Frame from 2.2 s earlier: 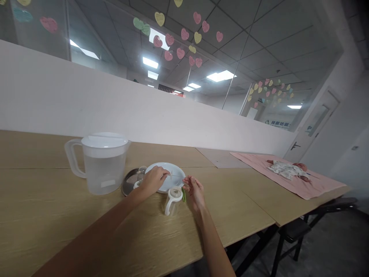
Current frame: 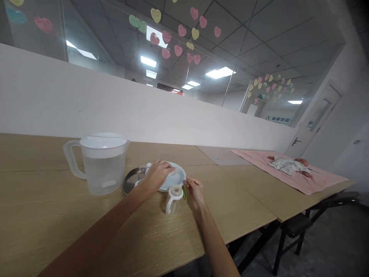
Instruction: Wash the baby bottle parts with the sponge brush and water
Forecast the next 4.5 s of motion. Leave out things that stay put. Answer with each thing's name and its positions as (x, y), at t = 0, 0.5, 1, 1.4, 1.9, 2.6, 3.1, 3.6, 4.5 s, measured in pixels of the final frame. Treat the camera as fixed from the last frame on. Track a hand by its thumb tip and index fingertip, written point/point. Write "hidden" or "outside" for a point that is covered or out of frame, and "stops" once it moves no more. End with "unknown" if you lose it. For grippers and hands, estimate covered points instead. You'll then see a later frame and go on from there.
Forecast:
clear bottle nipple with straw: (171, 170) (174, 171) (180, 180) (175, 173) (176, 170) (165, 174) (164, 173) (174, 158) hidden
left hand: (166, 172)/(175, 173) (172, 174)/(176, 176) (177, 185)/(180, 184) (171, 176)/(177, 173) (170, 170)/(175, 171) (160, 175)/(167, 176) (167, 173)/(169, 176) (176, 162)/(179, 161) (154, 178)/(157, 177)

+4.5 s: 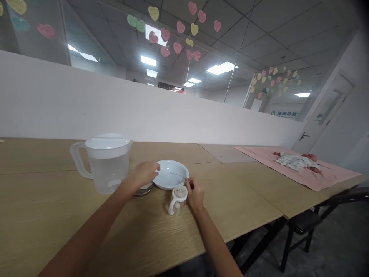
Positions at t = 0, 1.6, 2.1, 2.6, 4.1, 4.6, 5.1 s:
clear baby bottle with white handles: (178, 200) (178, 200) (178, 200) (169, 208) (171, 205) stops
white bottle collar ring: (146, 185) (199, 188) (204, 181) (183, 192) hidden (176, 190) (176, 190)
clear bottle nipple with straw: hidden hidden (207, 182) (187, 191) hidden (177, 185) (177, 184)
left hand: (157, 176)/(160, 175) (203, 200)/(199, 206) (186, 177)/(186, 175) (179, 203)/(185, 189) (175, 204)/(183, 174) (176, 202)/(177, 186) (174, 204)/(180, 188)
right hand: (187, 180)/(186, 181) (197, 189)/(201, 186) (197, 182)/(205, 175) (179, 197)/(185, 183) unknown

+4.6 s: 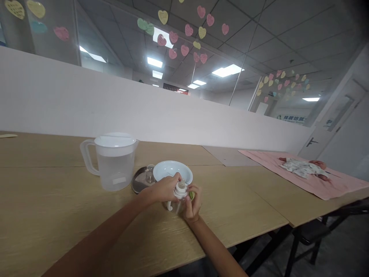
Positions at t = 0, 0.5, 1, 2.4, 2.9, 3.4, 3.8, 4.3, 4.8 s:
clear dome bottle cap: (150, 173) (150, 173) (150, 173) hidden (179, 182) stops
left hand: (180, 203)/(181, 187) (178, 204)/(184, 189) (185, 194)/(186, 182) unknown
right hand: (188, 198)/(186, 192) (186, 189)/(182, 183) (184, 190)/(178, 189) (171, 195)/(174, 187) (169, 197)/(177, 181) (170, 196)/(177, 181) stops

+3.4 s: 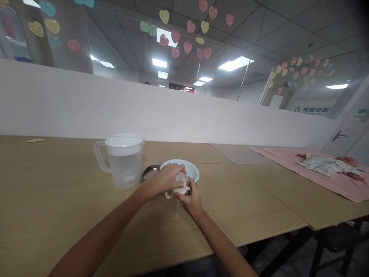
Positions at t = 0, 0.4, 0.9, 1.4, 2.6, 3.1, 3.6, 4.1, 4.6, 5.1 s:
white bottle collar ring: (181, 189) (182, 188) (182, 187) (182, 186) (182, 186) (181, 186) (184, 186) (182, 184) (181, 158) (182, 157)
clear bottle nipple with straw: (182, 182) (183, 181) (182, 182) (183, 181) (182, 181) hidden hidden hidden (181, 154) (182, 152)
clear dome bottle cap: (182, 179) (181, 180) (180, 178) (181, 178) hidden hidden hidden hidden (175, 176) (175, 176)
left hand: (181, 183)/(184, 179) (180, 185)/(184, 180) (179, 188)/(188, 178) (180, 190)/(191, 175) (169, 178)/(179, 172) (184, 184)/(191, 172) (188, 184)/(185, 177) (184, 175)/(188, 171) (182, 152)/(182, 148) (181, 152)/(184, 149)

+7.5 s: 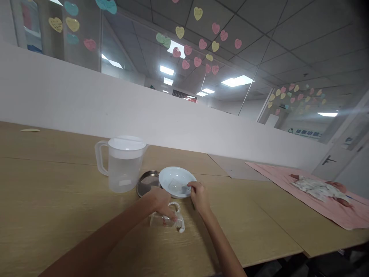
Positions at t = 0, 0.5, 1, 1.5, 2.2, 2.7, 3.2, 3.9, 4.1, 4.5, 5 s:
clear baby bottle with white handles: hidden (166, 220) (166, 221) (169, 220) (178, 204) (171, 202) (173, 202) (175, 206) stops
right hand: (194, 188)/(187, 186) (185, 184)/(179, 183) (183, 185)/(180, 187) (175, 223)/(174, 217) (179, 201)/(179, 197) (169, 200)/(172, 193) (173, 201)/(177, 193) (181, 202)/(188, 185) (183, 195)/(187, 181) (174, 179)/(178, 164) (176, 179)/(182, 164)

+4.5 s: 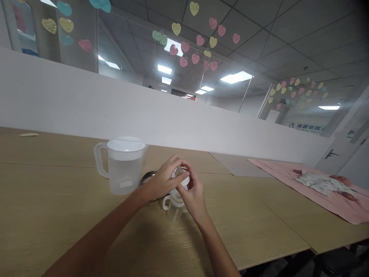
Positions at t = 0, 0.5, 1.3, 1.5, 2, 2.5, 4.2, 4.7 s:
translucent plastic pitcher: (126, 165) (126, 165) (126, 165) (126, 165) (126, 165) (126, 165) (141, 163) (158, 165)
white bottle collar ring: (182, 177) (186, 176) (194, 174) (197, 171) (198, 196) (190, 184) (191, 189) (191, 189)
clear bottle nipple with straw: (181, 172) (186, 170) (191, 168) (195, 166) (140, 139) hidden hidden hidden
left hand: (186, 171)/(190, 169) (189, 171)/(190, 173) (192, 160)/(196, 164) (200, 176)/(204, 165) (150, 131)/(154, 140) (174, 178)/(172, 181) (153, 157)/(135, 134) (168, 178)/(169, 147)
right hand: (175, 179)/(179, 164) (178, 180)/(183, 164) (184, 181)/(195, 155) (189, 179)/(200, 155) (189, 196)/(207, 172) (185, 184)/(191, 181) (188, 187)/(186, 190) (188, 186)/(186, 187)

